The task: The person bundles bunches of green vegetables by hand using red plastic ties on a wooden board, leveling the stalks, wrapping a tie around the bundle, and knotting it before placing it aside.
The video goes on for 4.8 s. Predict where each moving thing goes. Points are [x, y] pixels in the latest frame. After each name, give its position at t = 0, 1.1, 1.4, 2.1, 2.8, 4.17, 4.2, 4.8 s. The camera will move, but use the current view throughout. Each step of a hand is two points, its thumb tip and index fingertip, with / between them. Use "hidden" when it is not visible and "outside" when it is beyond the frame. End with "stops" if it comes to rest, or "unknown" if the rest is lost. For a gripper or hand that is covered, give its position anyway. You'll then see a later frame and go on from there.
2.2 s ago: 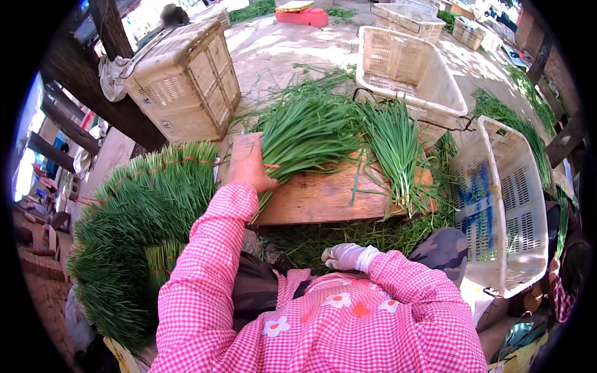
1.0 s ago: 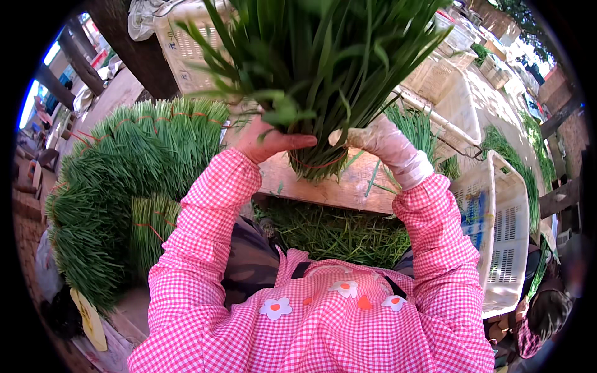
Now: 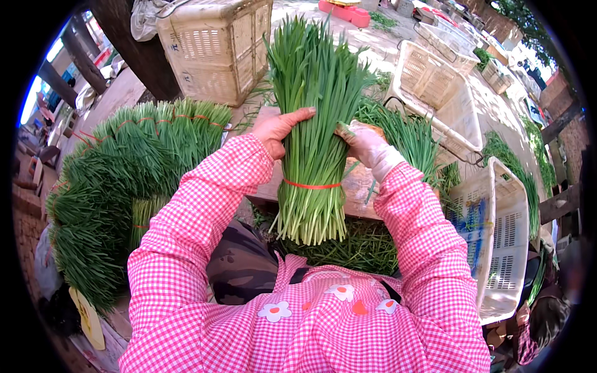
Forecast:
bundle of green chives: [313, 131] [312, 149] [313, 150] [312, 152] [311, 149] [300, 74] [299, 78] [338, 108]
red plastic tie: [312, 186] [318, 181] [318, 176] [313, 184] [317, 181] [320, 175] [319, 175] [255, 138]
left hand: [314, 111]/[319, 113] [306, 188]/[294, 181] [297, 180]/[291, 172] [299, 187]/[296, 180] [296, 171]/[282, 167] [302, 165]/[290, 123] [303, 164]/[293, 126] [314, 141]/[312, 97]
right hand: [331, 124]/[326, 123] [321, 206]/[348, 177] [334, 196]/[352, 168] [326, 192]/[319, 162] [325, 188]/[344, 174] [315, 149]/[340, 93] [316, 151]/[336, 101] [392, 119]/[380, 108]

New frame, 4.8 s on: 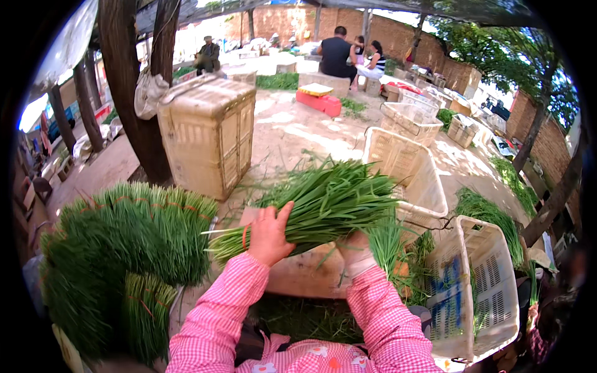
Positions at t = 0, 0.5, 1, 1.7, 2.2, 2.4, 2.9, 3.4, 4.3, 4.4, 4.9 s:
bundle of green chives: [312, 210] [324, 240] [308, 246] [297, 251] [304, 247] [308, 247] [304, 247] [311, 247] [313, 257] stops
red plastic tie: [245, 237] [263, 243] [280, 249] [290, 253] [273, 244] [271, 243] [271, 243] [272, 250] [279, 264] [279, 265] [275, 260]
left hand: [293, 239]/[290, 204] [307, 269]/[308, 218] [262, 250]/[246, 220] [228, 231]/[244, 241] [234, 227]/[249, 232] [248, 239]/[246, 241] [220, 255]/[217, 256] [243, 246]/[240, 244] [248, 255]/[248, 251] [248, 254]/[248, 252] [259, 261]/[251, 232]
right hand: [357, 214]/[347, 206] [400, 228]/[403, 219] [305, 240]/[307, 221] [295, 222]/[291, 228] [276, 250]/[274, 254] [274, 250]/[273, 255] [273, 250]/[272, 255] [270, 265]/[272, 269] [280, 294]/[281, 297] [280, 294]/[281, 296] [284, 274]/[288, 285]

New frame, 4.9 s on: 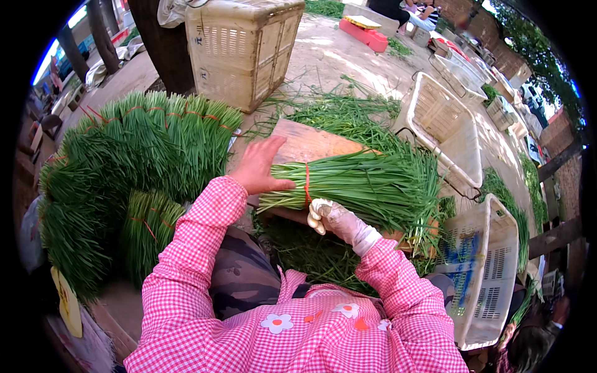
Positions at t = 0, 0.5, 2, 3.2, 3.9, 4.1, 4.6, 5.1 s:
bundle of green chives: [350, 185] [363, 180] [350, 173] [338, 153] [347, 161] [352, 159] [340, 166] [341, 168]
red plastic tie: [308, 184] hidden hidden [300, 165] [314, 175] [314, 175] [305, 183] [311, 175]
left hand: [287, 182]/[283, 147] [301, 207]/[297, 166] [309, 192]/[300, 165] [310, 189]/[297, 171] [315, 192]/[301, 166] [316, 192]/[301, 166] [306, 180]/[300, 166] [186, 233]/[177, 219]
right hand: [316, 202]/[317, 216] [293, 187]/[295, 184] [292, 194]/[294, 193] [266, 283]/[266, 282] [324, 161]/[319, 164] [325, 147]/[322, 158] [299, 203]/[299, 198] [354, 172]/[348, 161]

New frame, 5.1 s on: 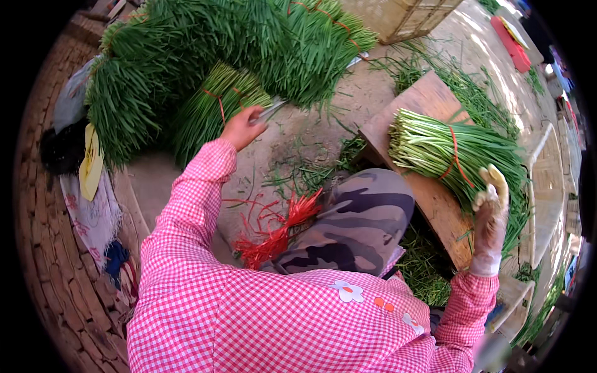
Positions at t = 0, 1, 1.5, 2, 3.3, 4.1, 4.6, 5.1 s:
bundle of green chives: [462, 159] [462, 159] [462, 159] [462, 159] [462, 159] [472, 161] [476, 161] [470, 161]
bunch of red plastic ties: [278, 228] [246, 183] [205, 157] [201, 173] hidden hidden hidden [272, 233]
red plastic tie: [455, 154] [455, 154] [455, 154] [455, 154] [455, 154] [447, 142] [456, 147] [443, 160]
red plastic tie: hidden hidden hidden hidden [453, 250] [444, 217] [433, 196] [418, 243]
left hand: [268, 130]/[264, 110] [239, 158]/[246, 163] [173, 95]/[187, 103] [129, 89]/[147, 100] [434, 264]/[448, 243] [444, 174]/[449, 166] [476, 134]/[464, 132] [451, 149]/[445, 150]
right hand: [492, 184]/[489, 167] [446, 194]/[441, 186] [403, 180]/[392, 166] [390, 191]/[391, 160] [471, 256]/[471, 248] [440, 243]/[425, 249] [429, 208]/[419, 218] [421, 186]/[415, 184]

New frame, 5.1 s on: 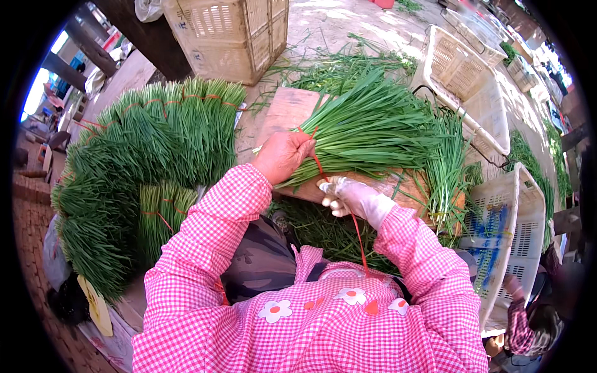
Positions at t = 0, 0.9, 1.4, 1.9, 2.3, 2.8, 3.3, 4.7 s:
bundle of green chives: [350, 132] [352, 141] [360, 153] [364, 151] [361, 150] [364, 147] [360, 139] [360, 140]
red plastic tie: [315, 157] [313, 158] [326, 164] [329, 161] [326, 164] [326, 168] [315, 151] [316, 152]
red plastic tie: [357, 231] [334, 199] [337, 214] [336, 212] [334, 209] [335, 209] [335, 204] [337, 204]
left hand: [312, 144]/[311, 148] [314, 206]/[315, 156] [297, 138]/[303, 132] [309, 145]/[304, 144] [313, 141]/[309, 148] [317, 155]/[314, 147] [310, 144]/[307, 140] [308, 145]/[310, 142]
right hand: [323, 187]/[320, 188] [343, 179]/[342, 172] [339, 186]/[338, 179] [339, 187]/[339, 180] [340, 183]/[342, 176] [331, 161]/[332, 156] [318, 156]/[328, 155] [315, 153]/[325, 151]

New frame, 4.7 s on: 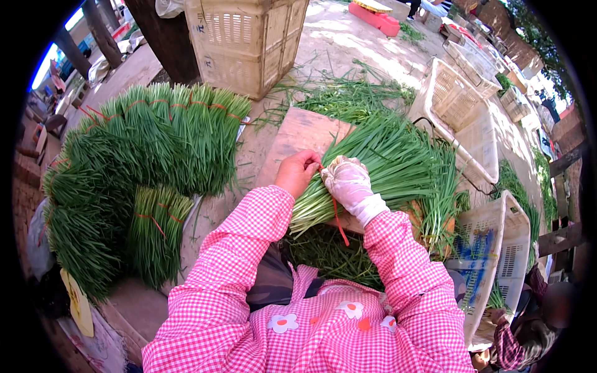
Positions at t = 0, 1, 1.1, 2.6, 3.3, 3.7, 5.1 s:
red plastic tie: [323, 173] [333, 191] [332, 191] [321, 178] [331, 183] stops
red plastic tie: [339, 224] [338, 227] [338, 226] [328, 197] [344, 185] [343, 185] [342, 191]
left hand: [316, 166]/[317, 164] [332, 204]/[311, 156] [333, 207]/[310, 158] [311, 209]/[300, 165] [327, 215]/[305, 184] [328, 215]/[305, 182] [328, 216]/[301, 174]
right hand: [322, 174]/[331, 174] [324, 170]/[323, 170] [323, 170]/[322, 170] [322, 218]/[329, 218] [352, 190]/[356, 185] [348, 197]/[352, 188] [341, 206]/[349, 189]

